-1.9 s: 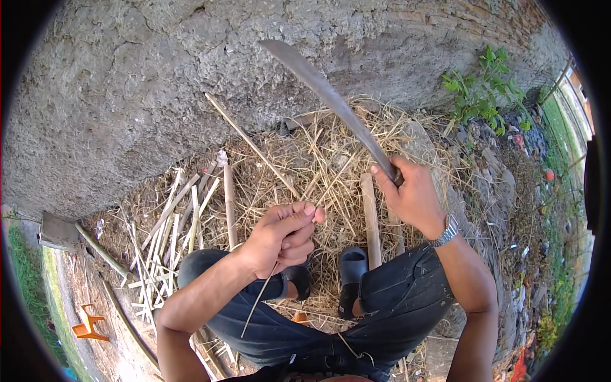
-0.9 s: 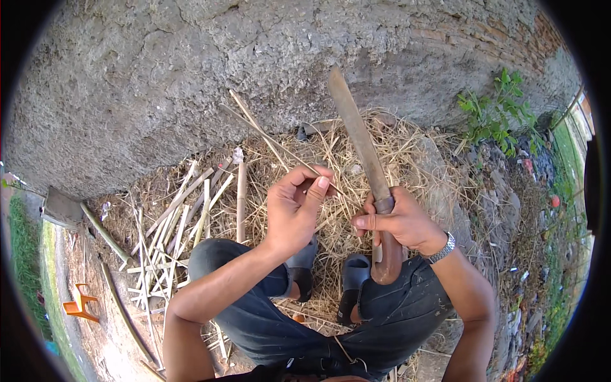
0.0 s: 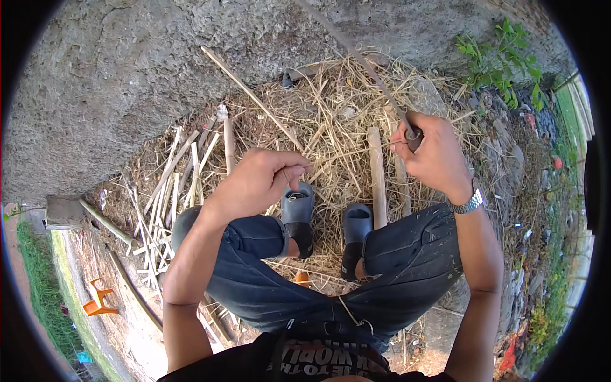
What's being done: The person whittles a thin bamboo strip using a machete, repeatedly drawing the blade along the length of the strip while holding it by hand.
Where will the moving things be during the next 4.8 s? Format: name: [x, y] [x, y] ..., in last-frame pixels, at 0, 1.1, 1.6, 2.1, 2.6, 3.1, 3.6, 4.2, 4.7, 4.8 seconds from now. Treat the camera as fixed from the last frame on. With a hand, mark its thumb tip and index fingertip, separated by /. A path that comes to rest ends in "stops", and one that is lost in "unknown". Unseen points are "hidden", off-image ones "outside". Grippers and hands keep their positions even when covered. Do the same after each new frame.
machete with wooden handle: [372, 74] [313, 162] [450, 75] [449, 63] [500, 83] hidden hidden hidden [543, 326] [504, 329]
thin bamboo strip: [349, 155] [370, 87] [364, 104] [387, 106] [386, 132] [334, 205] [390, 242] [412, 320] [393, 254] [403, 258]
left hand: [297, 163]/[305, 161] [307, 166]/[317, 164] [288, 184]/[296, 182] [304, 183]/[311, 181] [302, 192]/[307, 192] [233, 295]/[241, 290] [274, 324]/[280, 316] [286, 332]/[291, 324] [297, 333]/[302, 323] [313, 328]/[318, 317]
right hand: [398, 143]/[406, 134] [368, 172]/[371, 158] [434, 104]/[441, 113] [412, 89]/[424, 97] [464, 75]/[474, 84] [580, 236]/[580, 238] unknown

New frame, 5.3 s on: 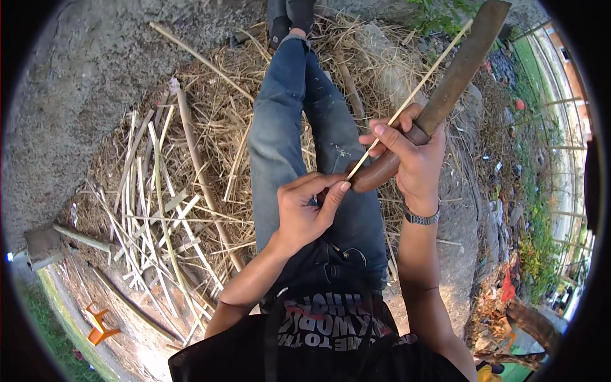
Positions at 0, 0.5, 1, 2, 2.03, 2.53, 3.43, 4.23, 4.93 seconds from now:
machete with wooden handle: [440, 105] [482, 151] [481, 193] [292, 147] [294, 147] [279, 180] [284, 152] [277, 176] [291, 144]
thin bamboo strip: [409, 99] [411, 164] [439, 184] [322, 118] [325, 116] [283, 155] [292, 154] [288, 163] [291, 174]
left hand: [342, 181]/[342, 175] [255, 188]/[255, 182] [323, 241]/[327, 233] [303, 165]/[312, 178] [303, 163]/[311, 177] [271, 181]/[281, 194] [276, 172]/[280, 187] [270, 190]/[270, 201] [270, 200]/[270, 214]
right hand: [383, 120]/[404, 123] [407, 156]/[431, 162] [401, 208]/[424, 207] [323, 187]/[342, 182] [325, 187]/[343, 182] [301, 197]/[310, 175] [307, 173]/[301, 148] [306, 187]/[298, 163] [317, 160]/[313, 135]

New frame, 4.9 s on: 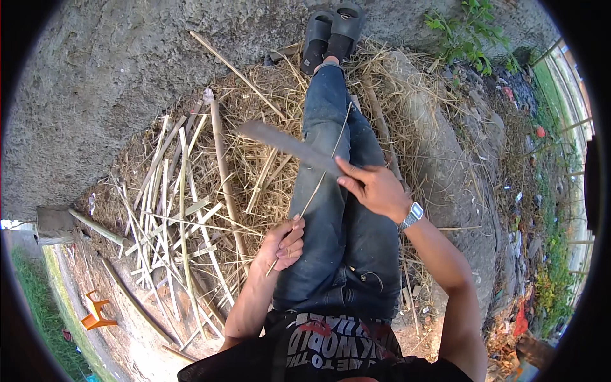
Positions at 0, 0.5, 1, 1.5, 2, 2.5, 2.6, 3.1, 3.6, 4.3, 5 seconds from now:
machete with wooden handle: [319, 159] [360, 111] [322, 136] [349, 108] [311, 172] [313, 172] [301, 203] [312, 172] [338, 127] [411, 120] [400, 112]
thin bamboo strip: [316, 189] [312, 197] [312, 194] [308, 203] [312, 194] [312, 191] [313, 189] [307, 192] [305, 198] [369, 162] [366, 150]
left hand: [293, 213]/[291, 226] [287, 223]/[291, 239] [289, 223]/[294, 239] [283, 233]/[287, 248] [292, 219]/[295, 234] [291, 215]/[293, 228] [290, 213]/[292, 226] [286, 219]/[285, 230] [283, 227]/[281, 236] [347, 210]/[352, 224] [359, 181]/[359, 184]
right hand: [342, 177]/[340, 153] [371, 139]/[373, 126] [341, 162]/[342, 142] [357, 132]/[360, 119] [333, 190]/[331, 168] [335, 194]/[332, 170] [325, 214]/[320, 190] [333, 192]/[328, 169] [355, 150]/[356, 134] [381, 145]/[392, 116] [363, 156]/[376, 112]

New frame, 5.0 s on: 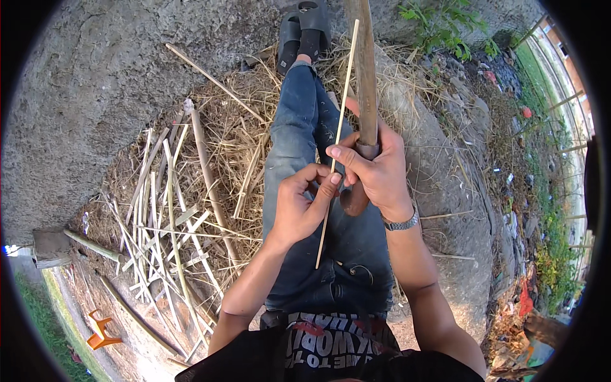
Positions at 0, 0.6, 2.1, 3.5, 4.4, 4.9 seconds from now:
machete with wooden handle: [368, 100] [323, 134] [290, 153] [283, 164] [299, 125] [287, 156]
thin bamboo strip: [338, 141] [257, 137] [295, 138] [303, 129] [302, 140] [300, 139]
left hand: [334, 173]/[336, 177] [296, 166]/[298, 163] [280, 181]/[282, 180] [283, 182]/[286, 180] [277, 192]/[284, 191] [275, 193]/[283, 192]
right hand: [333, 147]/[344, 103] [320, 193]/[323, 146] [314, 173]/[305, 158] [306, 179]/[294, 162] [315, 155]/[308, 138] [307, 174]/[299, 157]

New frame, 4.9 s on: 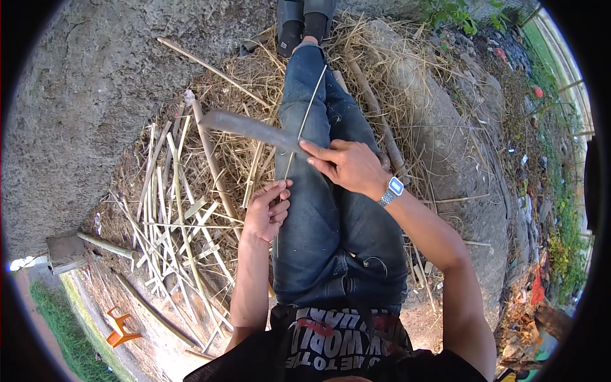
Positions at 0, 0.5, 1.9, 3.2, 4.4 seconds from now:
machete with wooden handle: [290, 142] [293, 142] [287, 154] [308, 121] [300, 109]
right hand: [314, 161]/[304, 143] [321, 152]/[310, 133] [319, 171]/[310, 153] [334, 149]/[330, 131] [326, 140]/[319, 120]

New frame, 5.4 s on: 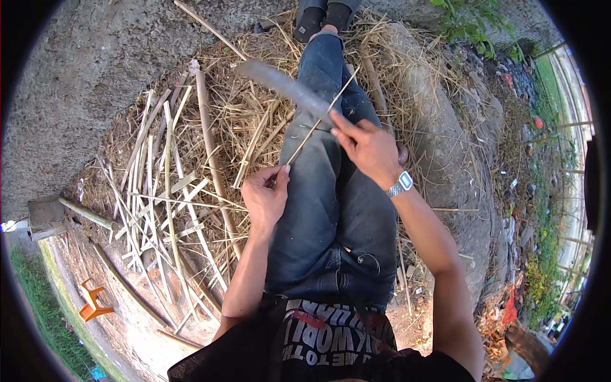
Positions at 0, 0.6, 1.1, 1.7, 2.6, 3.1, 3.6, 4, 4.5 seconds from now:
machete with wooden handle: [315, 105] [302, 122] [303, 125] [327, 98] [359, 80] [350, 104] [361, 95] [305, 128] [300, 145]
thin bamboo strip: [323, 117] [324, 109] [327, 112] [331, 117] [208, 65] [271, 105] [317, 131] [324, 91] [321, 103]
left hand: [285, 165]/[284, 165] [289, 158]/[287, 159] [288, 161]/[288, 163] [292, 167]/[289, 167] [282, 130]/[285, 127] [206, 107]/[200, 95] [238, 136]/[247, 128] [293, 150]/[294, 145] [290, 157]/[291, 152]
right hand: [339, 130]/[336, 111] [332, 153]/[328, 132] [328, 151]/[323, 129] [344, 130]/[343, 109] [334, 152]/[351, 110] [364, 176]/[364, 138] [385, 153]/[387, 121] [333, 166]/[329, 139] [331, 164]/[322, 144]

